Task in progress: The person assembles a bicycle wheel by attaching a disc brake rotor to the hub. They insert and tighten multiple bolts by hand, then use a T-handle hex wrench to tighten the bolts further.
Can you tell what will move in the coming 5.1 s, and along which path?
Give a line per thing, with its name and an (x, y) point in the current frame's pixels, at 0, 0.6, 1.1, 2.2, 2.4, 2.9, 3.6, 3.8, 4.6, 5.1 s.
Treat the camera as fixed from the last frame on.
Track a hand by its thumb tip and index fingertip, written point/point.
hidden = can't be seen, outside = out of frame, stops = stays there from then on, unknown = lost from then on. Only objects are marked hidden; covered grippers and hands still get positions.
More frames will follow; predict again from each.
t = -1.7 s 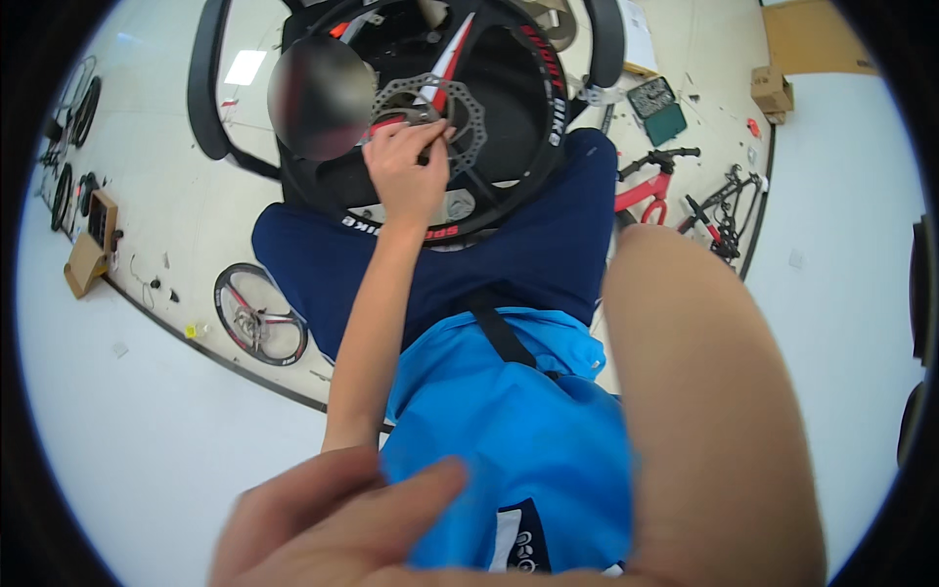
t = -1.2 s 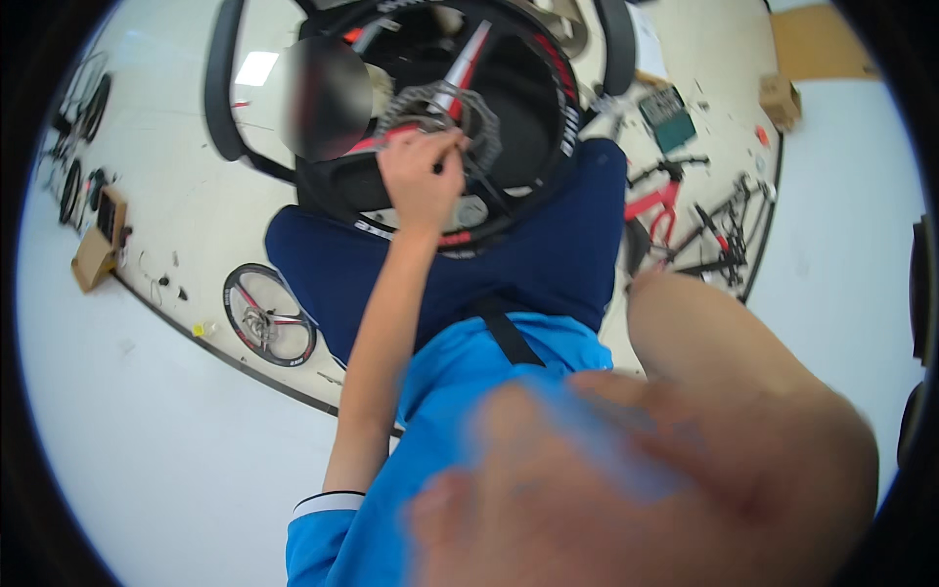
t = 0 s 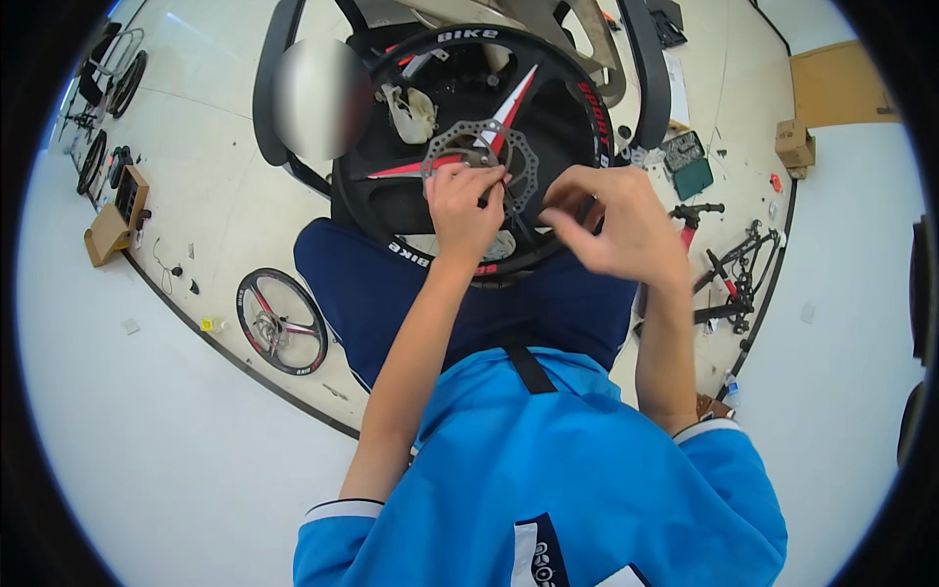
small rotor bolt: hidden hidden hidden hidden hidden hidden (529, 139) (541, 183) (488, 194) hidden
left hand: (501, 179)/(503, 170) (499, 188)/(501, 170) (500, 181)/(500, 167) (491, 197)/(494, 175) (493, 195)/(494, 174) (489, 196)/(486, 177) (457, 183)/(455, 169) (464, 174)/(463, 164) (467, 200)/(465, 187) (459, 192)/(447, 177)
right hand: (554, 229)/(544, 204) (505, 227)/(501, 208) (515, 206)/(516, 186) (499, 210)/(499, 191) (493, 217)/(491, 201) (549, 170)/(557, 162) (524, 143)/(533, 139) (541, 188)/(545, 181) (493, 197)/(496, 185) (500, 196)/(497, 186)

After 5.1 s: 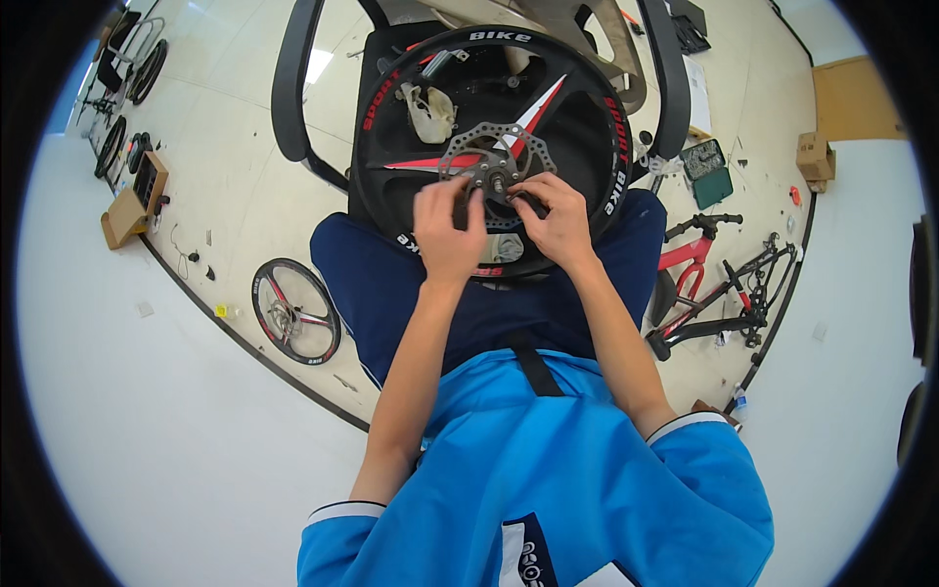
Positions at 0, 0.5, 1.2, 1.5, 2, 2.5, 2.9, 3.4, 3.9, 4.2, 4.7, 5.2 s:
small rotor bolt: hidden hidden hidden hidden hidden hidden hidden (561, 158) (499, 187) stops
left hand: (476, 193)/(464, 178) (450, 156)/(444, 163) (419, 175)/(419, 180) (418, 174)/(416, 173) (432, 205)/(413, 195) (428, 193)/(418, 183) (439, 163)/(433, 156) (439, 169)/(430, 160) (488, 208)/(479, 193) (494, 200)/(492, 188) stops
right hand: (517, 198)/(514, 188) (537, 188)/(538, 187) (543, 219)/(545, 215) (521, 221)/(523, 212) (537, 171)/(537, 161) (525, 174)/(518, 160) (548, 174)/(551, 168) (558, 163)/(561, 158) (502, 191)/(502, 187) (503, 188)/(503, 185) (507, 186)/(511, 185) (543, 186)/(527, 193)

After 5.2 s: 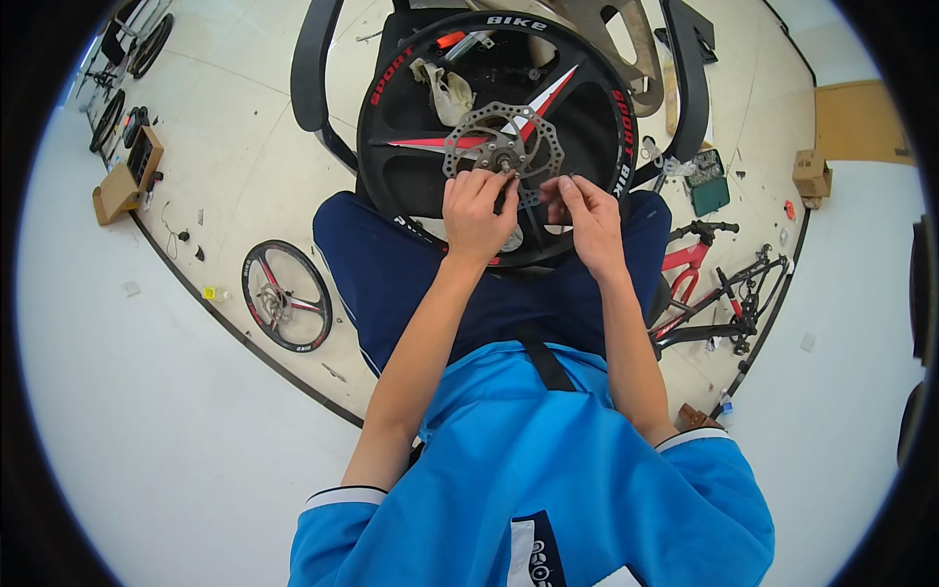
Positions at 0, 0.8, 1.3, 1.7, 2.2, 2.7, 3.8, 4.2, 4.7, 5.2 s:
black L-shaped hex key: (546, 188) (561, 176) (550, 189) (541, 196) (532, 192) (537, 201) (537, 198) (529, 186) (523, 199) (515, 187)
right hand: (562, 177)/(543, 184) (556, 178)/(546, 172) (538, 192)/(536, 178) (526, 195)/(527, 181) (530, 197)/(536, 185) (523, 196)/(539, 197) (519, 192)/(530, 185) (518, 187)/(531, 182) (524, 193)/(526, 180) (521, 193)/(517, 174)

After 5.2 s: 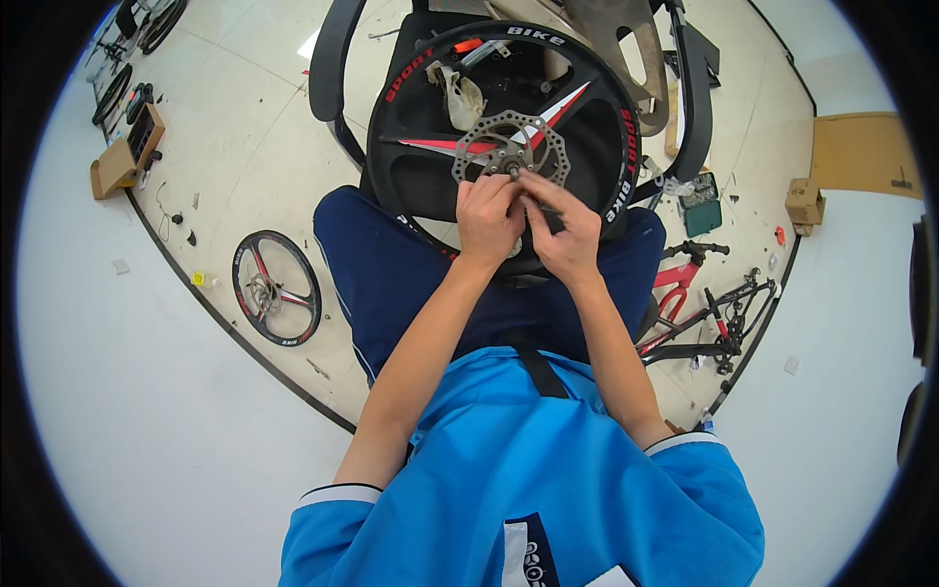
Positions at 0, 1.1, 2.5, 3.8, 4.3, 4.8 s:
black L-shaped hex key: (521, 195) (527, 204) (520, 199) (534, 191) (535, 187) (572, 236)
right hand: (526, 201)/(524, 182) (528, 203)/(533, 180) (526, 206)/(527, 186) (543, 201)/(548, 196) (548, 195)/(547, 184) (557, 228)/(564, 223)

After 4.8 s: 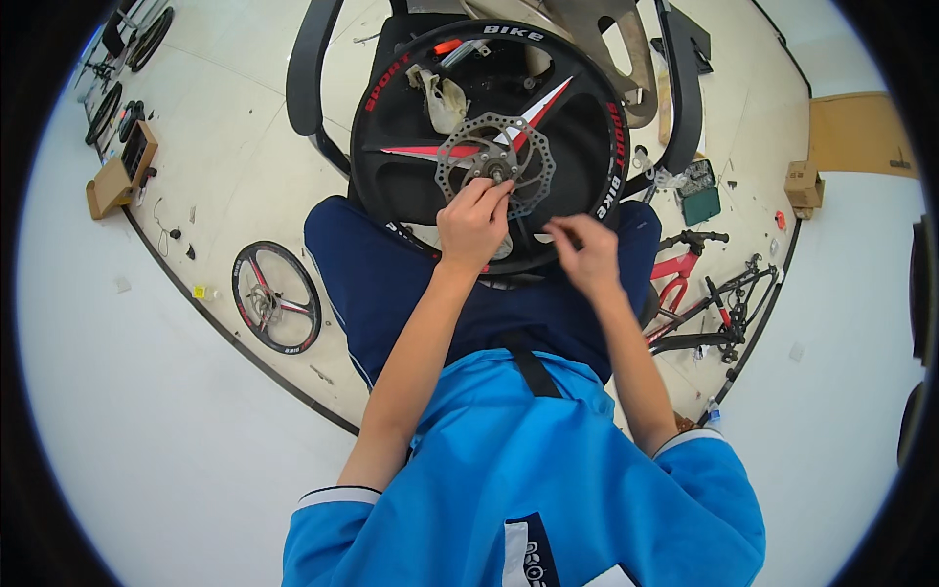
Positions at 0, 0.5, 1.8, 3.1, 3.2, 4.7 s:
black L-shaped hex key: (563, 233) (525, 226) (560, 146) (554, 221) (554, 222) (545, 198)
left hand: (505, 193)/(509, 184) (480, 192)/(480, 182) (442, 203)/(452, 221) (487, 194)/(484, 188) stops
right hand: (548, 226)/(555, 221) (535, 233)/(540, 238) (543, 163)/(550, 159) (527, 237)/(529, 235) (526, 237)/(528, 235) (518, 199)/(512, 195)

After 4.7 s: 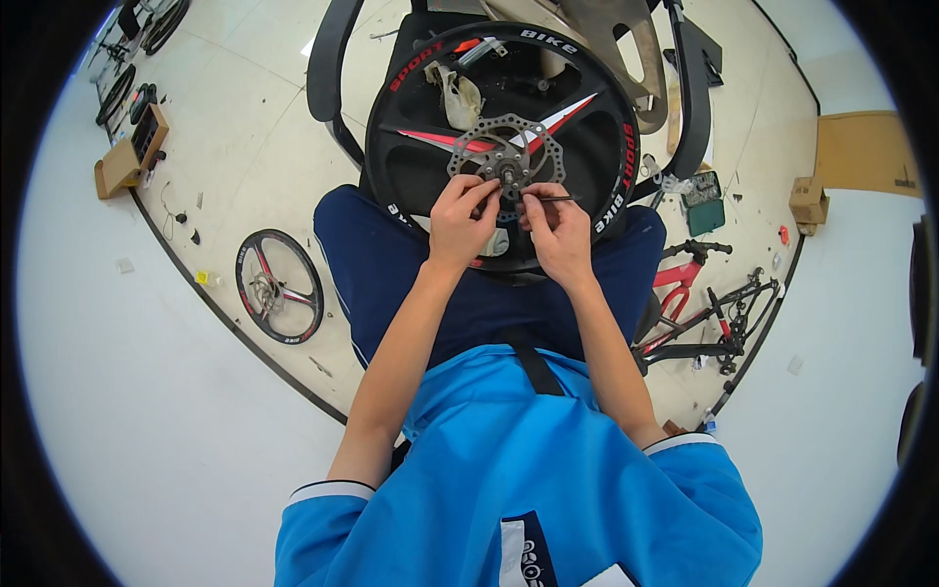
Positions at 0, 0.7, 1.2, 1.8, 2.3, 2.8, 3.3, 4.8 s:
black L-shaped hex key: (553, 198) (510, 211) (522, 207) (511, 203) (493, 209) (499, 194) hidden (503, 211)
right hand: (526, 198)/(521, 194) (506, 203)/(505, 188) (499, 201)/(507, 192) (500, 203)/(510, 192) (500, 210)/(488, 189) (502, 202)/(498, 182) (497, 206)/(498, 188) (497, 218)/(501, 198)

